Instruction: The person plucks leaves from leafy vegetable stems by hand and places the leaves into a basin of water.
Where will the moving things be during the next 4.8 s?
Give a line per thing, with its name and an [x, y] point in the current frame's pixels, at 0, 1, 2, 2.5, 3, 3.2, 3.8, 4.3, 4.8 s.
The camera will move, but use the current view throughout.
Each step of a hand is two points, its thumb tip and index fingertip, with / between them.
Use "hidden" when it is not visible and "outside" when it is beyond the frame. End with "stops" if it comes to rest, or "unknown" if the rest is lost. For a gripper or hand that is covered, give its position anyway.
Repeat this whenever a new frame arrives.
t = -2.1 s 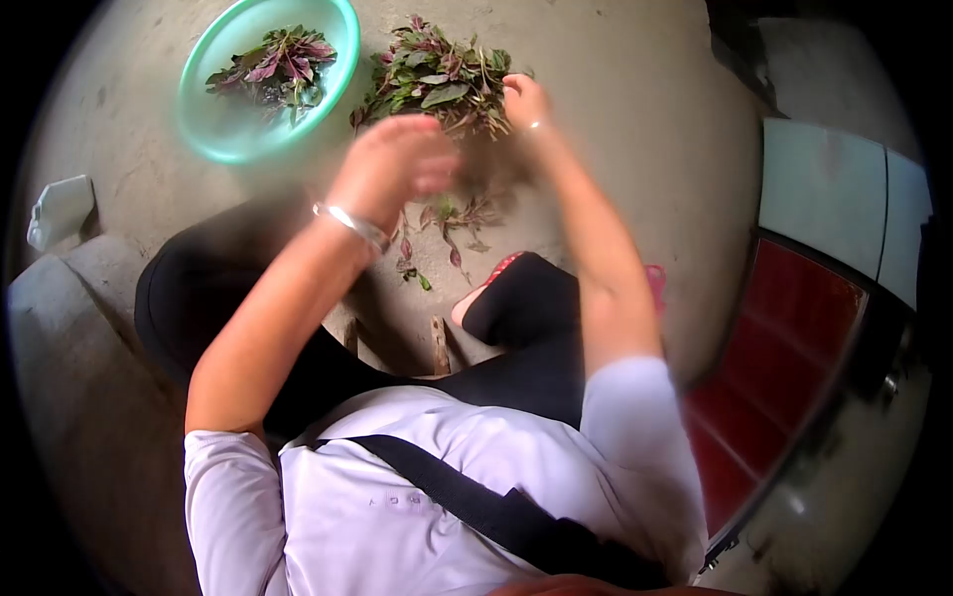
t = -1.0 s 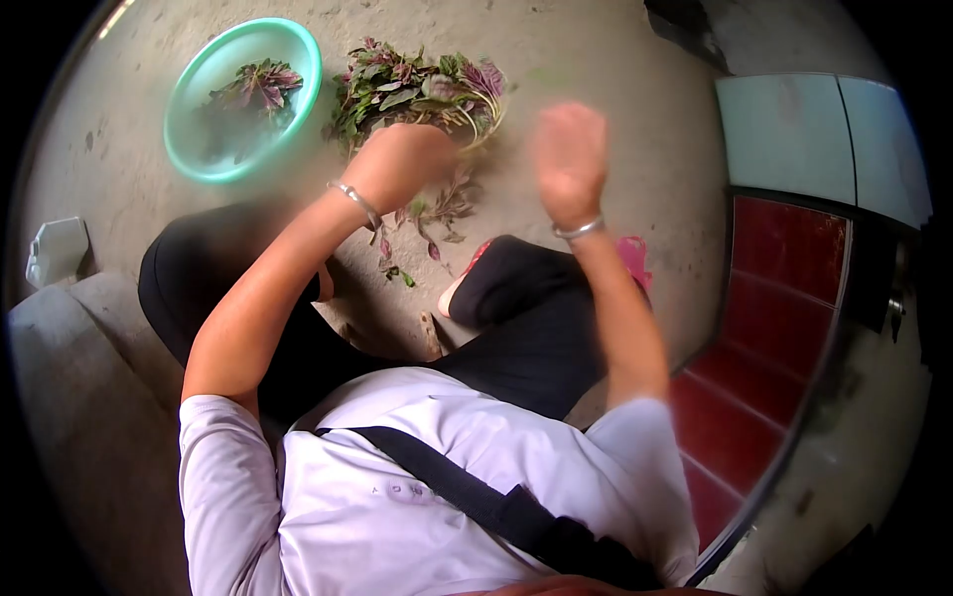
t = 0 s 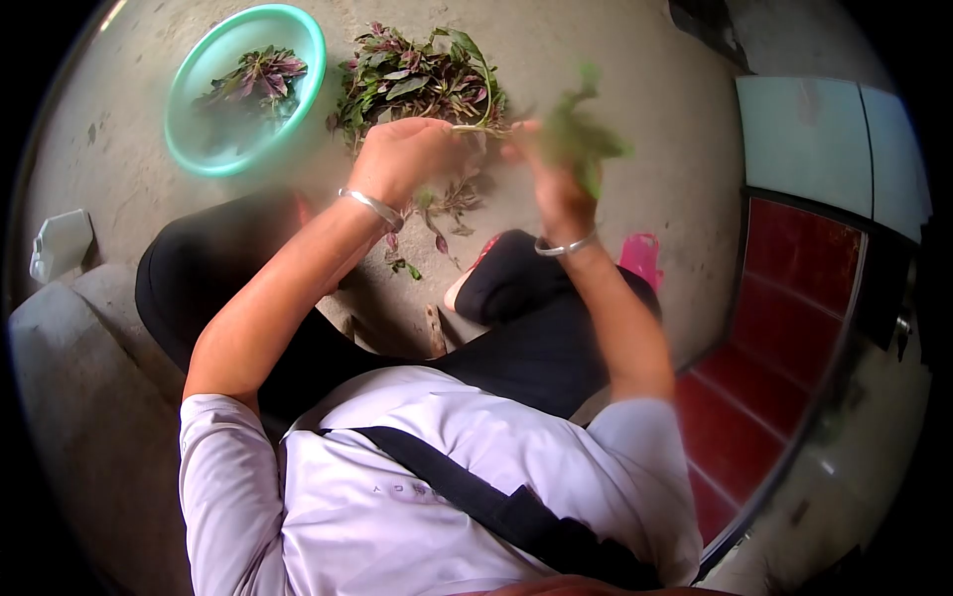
green leafy amaranth stem: [554, 131] [525, 138] [522, 133] [524, 134] [511, 131] [501, 141] [489, 145] [504, 138] [513, 127]
left hand: [450, 127]/[463, 138] [472, 168]/[483, 163] [483, 181]/[490, 172] [474, 169]/[483, 137] [439, 111]/[453, 99] [447, 119]/[452, 98] [441, 122]/[442, 117] [436, 117]/[422, 116] [399, 112]/[400, 99]
right hand: [532, 142]/[522, 132] [534, 149]/[533, 127] [525, 145]/[529, 130] [529, 149]/[530, 125] [518, 151]/[522, 135] [505, 162]/[505, 138] [497, 169]/[496, 147] [512, 168]/[512, 150] [548, 150]/[550, 135]

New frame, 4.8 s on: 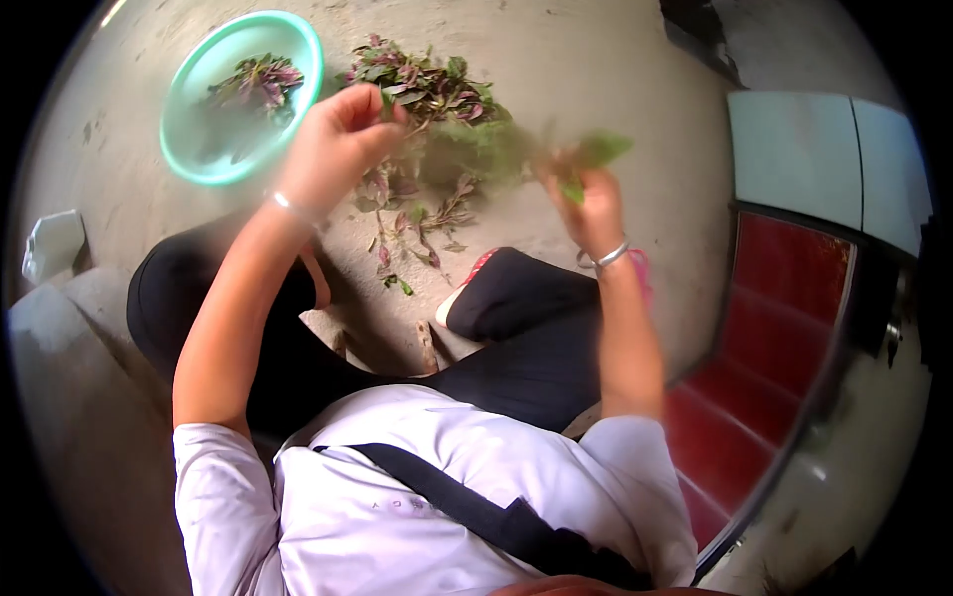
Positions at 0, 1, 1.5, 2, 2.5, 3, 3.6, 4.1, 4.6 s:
green leafy amaranth stem: [514, 152] [513, 136] [512, 127] [471, 134] [466, 138] [261, 84] hidden hidden hidden
left hand: [401, 134]/[402, 120] [477, 200]/[480, 211] [466, 179]/[465, 177] [463, 164]/[464, 168] [463, 166]/[464, 164] [257, 75]/[256, 76] [333, 94]/[341, 82] [337, 96]/[345, 84] [463, 159]/[464, 163]
right hand: [546, 174]/[549, 159] [511, 172]/[510, 169] [516, 171]/[514, 168] [485, 192]/[492, 184] [502, 174]/[482, 176] [520, 165]/[505, 166] [422, 125]/[419, 134] [449, 128]/[446, 135] [484, 203]/[486, 188]

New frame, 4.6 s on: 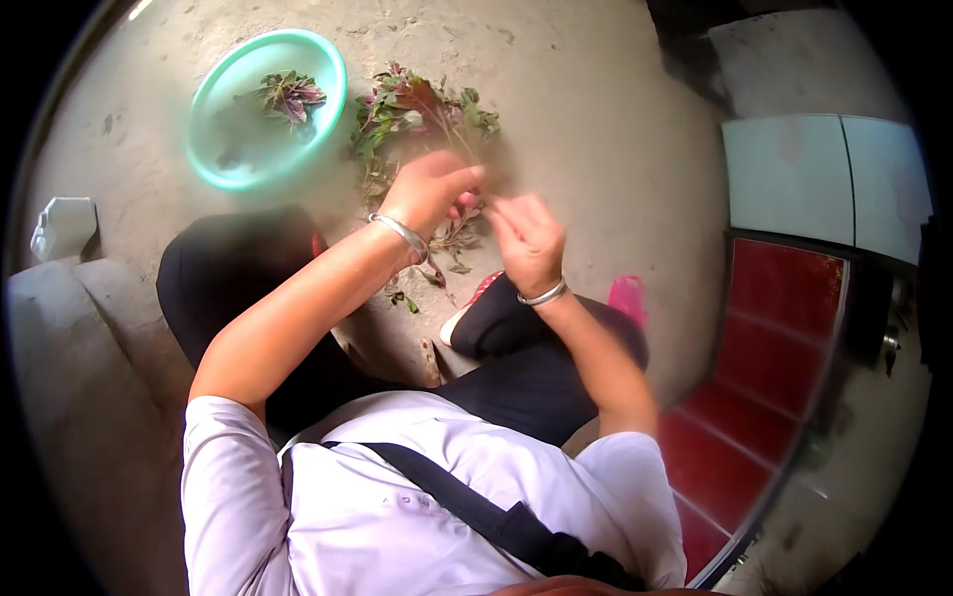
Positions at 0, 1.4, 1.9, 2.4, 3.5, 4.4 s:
purple and green amaranth stem: [447, 122] [562, 150] [574, 164] [612, 153] [496, 176] [478, 172]
left hand: [478, 173]/[478, 177] [491, 211]/[498, 221] [472, 183]/[481, 196] [452, 205]/[454, 206] [488, 205]/[501, 182] [484, 196]/[495, 180]
right hand: [494, 214]/[496, 200] [539, 173]/[534, 180] [543, 173]/[536, 175] [591, 164]/[583, 161] [515, 196]/[519, 185] [520, 192]/[511, 183]

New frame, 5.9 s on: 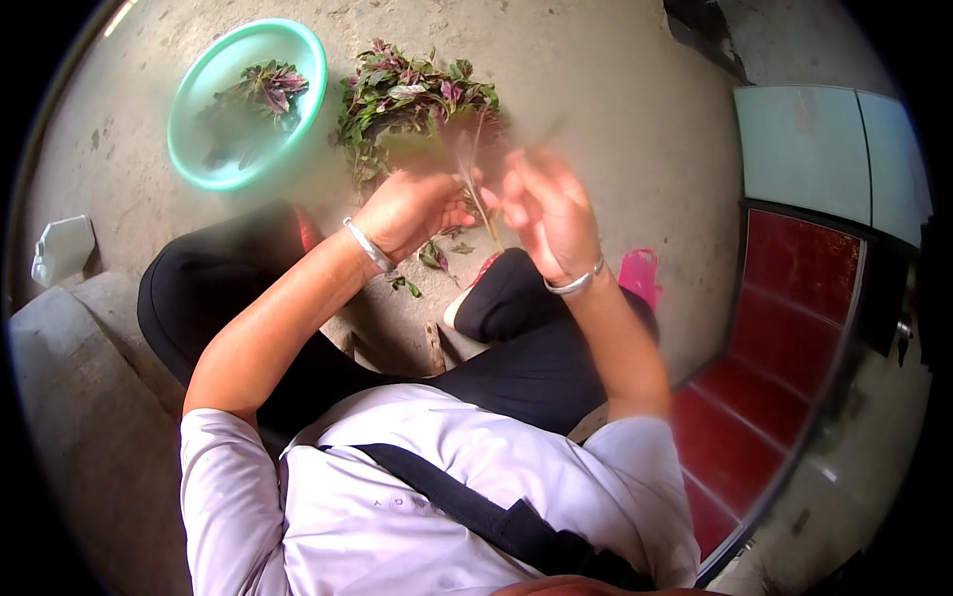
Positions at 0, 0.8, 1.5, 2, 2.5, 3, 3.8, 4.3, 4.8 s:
purple and green amaranth stem: [456, 149] [433, 152] [447, 153] [441, 152] [444, 153] [427, 134] [373, 120] hidden hidden
left hand: [462, 177]/[482, 174] [460, 187]/[466, 174] [460, 182]/[466, 169] [452, 185]/[462, 169] [454, 180]/[465, 163] [449, 164]/[464, 166] [375, 125]/[387, 135] [333, 108]/[338, 105] [344, 110]/[352, 104]
right hand: [526, 162]/[520, 161] [502, 183]/[502, 176] [508, 173]/[507, 160] [507, 181]/[514, 159] [496, 196]/[500, 197] [509, 190]/[511, 190] [543, 156]/[531, 157] [451, 128]/[448, 132] [447, 122]/[450, 127]

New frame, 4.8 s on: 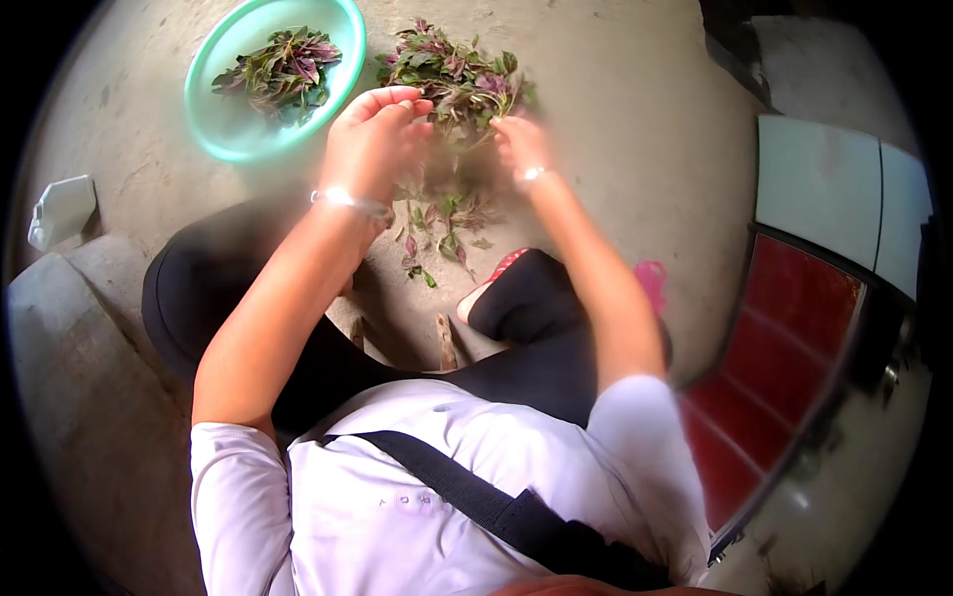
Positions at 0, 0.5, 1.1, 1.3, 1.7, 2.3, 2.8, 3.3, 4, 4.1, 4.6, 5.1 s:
broad-leaved amaranth stem: [494, 95] [560, 142] [589, 154] [572, 161] [628, 158] [535, 166] [551, 167] [543, 166] [553, 162] [553, 163] [528, 153] [519, 157]
left hand: [406, 101]/[413, 94] [516, 214]/[519, 202] [502, 176]/[508, 191] [490, 178]/[497, 187] [441, 232]/[442, 206] [523, 186]/[530, 185] [517, 181]/[512, 182] [521, 176]/[529, 171] [514, 168]/[524, 154] [516, 168]/[522, 156] [497, 157]/[510, 146] [485, 143]/[501, 133]
right hand: [495, 121]/[497, 125] [582, 176]/[574, 182] [558, 206]/[557, 198] [549, 210]/[548, 212] [615, 201]/[605, 184] [558, 216]/[531, 193] [561, 214]/[541, 201] [565, 210]/[548, 195] [553, 204]/[547, 198] [553, 204]/[548, 198] [571, 200]/[581, 187] [586, 200]/[596, 192]

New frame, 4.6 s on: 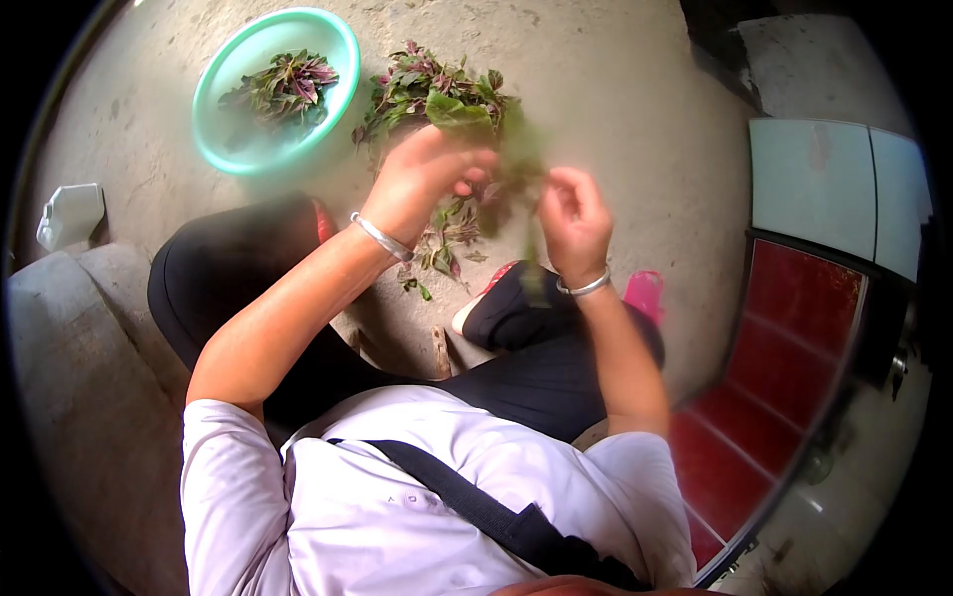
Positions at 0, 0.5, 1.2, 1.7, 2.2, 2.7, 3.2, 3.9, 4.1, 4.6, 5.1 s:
broad-leaved amaranth stem: [499, 149] [489, 151] [499, 147] [497, 151] [520, 137] [488, 156] [477, 147] [498, 168] [499, 186] [467, 184] [312, 96]
left hand: [468, 151]/[479, 142] [456, 139]/[472, 132] [482, 178]/[490, 161] [472, 180]/[474, 175] [458, 210]/[463, 191] [483, 206]/[505, 189] [488, 217]/[498, 201] [465, 147]/[464, 156] [483, 178]/[479, 191] [450, 162]/[448, 147] [329, 73]/[330, 51]
right hand: [545, 194]/[553, 180] [556, 190]/[563, 180] [545, 198]/[550, 185] [537, 200]/[539, 188] [572, 182]/[569, 171] [526, 202]/[520, 195] [511, 214]/[505, 206] [529, 199]/[523, 192] [519, 195]/[518, 190] [541, 171]/[539, 167] [498, 191]/[492, 194]

